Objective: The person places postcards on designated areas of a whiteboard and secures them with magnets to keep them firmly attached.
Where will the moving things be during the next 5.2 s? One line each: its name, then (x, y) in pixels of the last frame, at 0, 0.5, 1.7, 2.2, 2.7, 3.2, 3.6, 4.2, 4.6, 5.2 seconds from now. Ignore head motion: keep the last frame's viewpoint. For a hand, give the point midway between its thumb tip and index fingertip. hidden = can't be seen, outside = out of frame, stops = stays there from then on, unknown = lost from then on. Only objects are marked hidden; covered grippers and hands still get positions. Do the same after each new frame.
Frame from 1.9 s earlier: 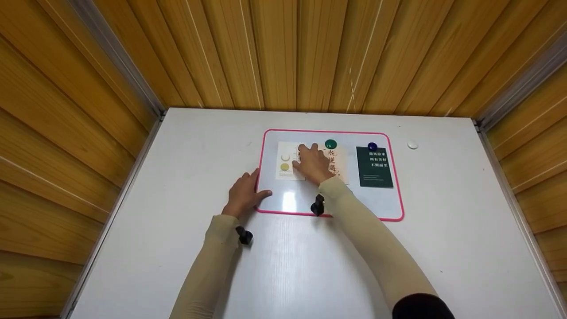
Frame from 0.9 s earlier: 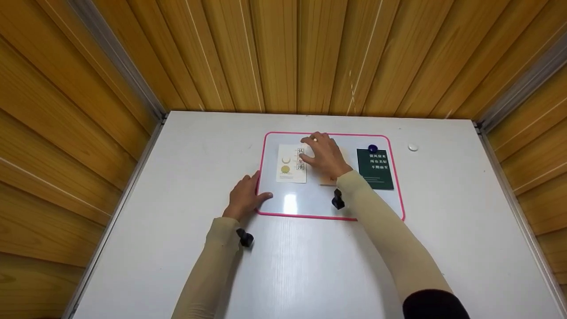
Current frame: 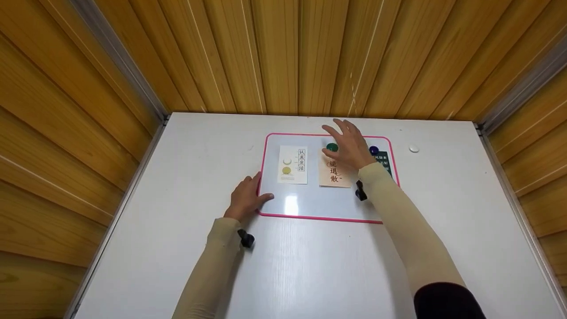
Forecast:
right hand: (327, 141) (343, 136) (394, 132) (406, 142) (413, 151) (419, 154) stops

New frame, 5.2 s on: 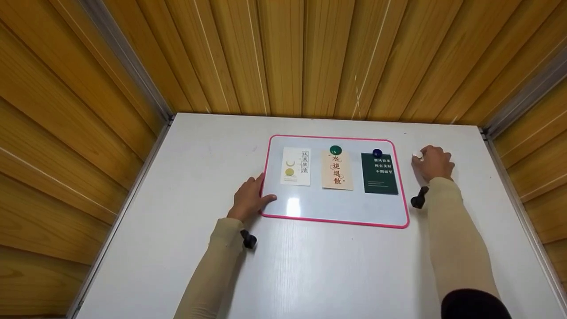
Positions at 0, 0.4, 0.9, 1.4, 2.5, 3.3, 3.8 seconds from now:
white round magnet: (418, 154) (418, 153) (415, 148) (407, 142) (381, 135) (362, 132) (354, 132)
right hand: (423, 158) (421, 158) (417, 152) (410, 146) (385, 138) (366, 137) (357, 136)

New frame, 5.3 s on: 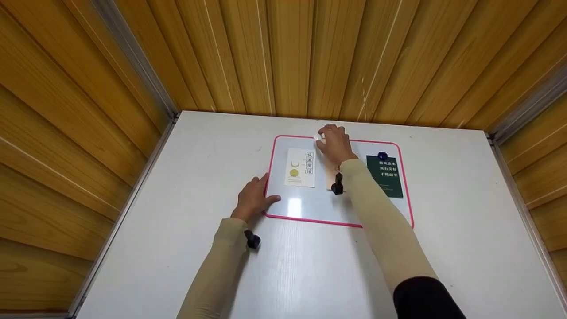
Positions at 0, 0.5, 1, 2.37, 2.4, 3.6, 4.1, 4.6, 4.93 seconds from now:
white round magnet: (318, 136) (309, 144) (305, 145) stops
right hand: (321, 141) (314, 146) (309, 147) (307, 151) (307, 151) (310, 146) (314, 146) stops

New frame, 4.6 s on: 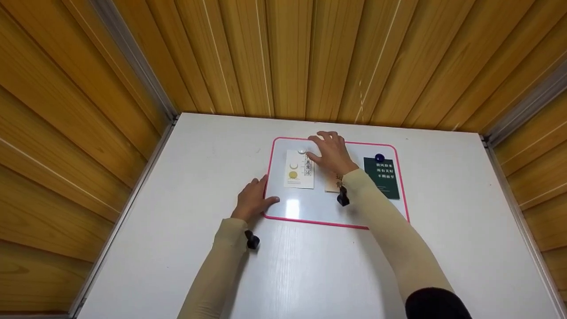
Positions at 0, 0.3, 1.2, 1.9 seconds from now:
right hand: (312, 149) (315, 150) (347, 158) (391, 170)

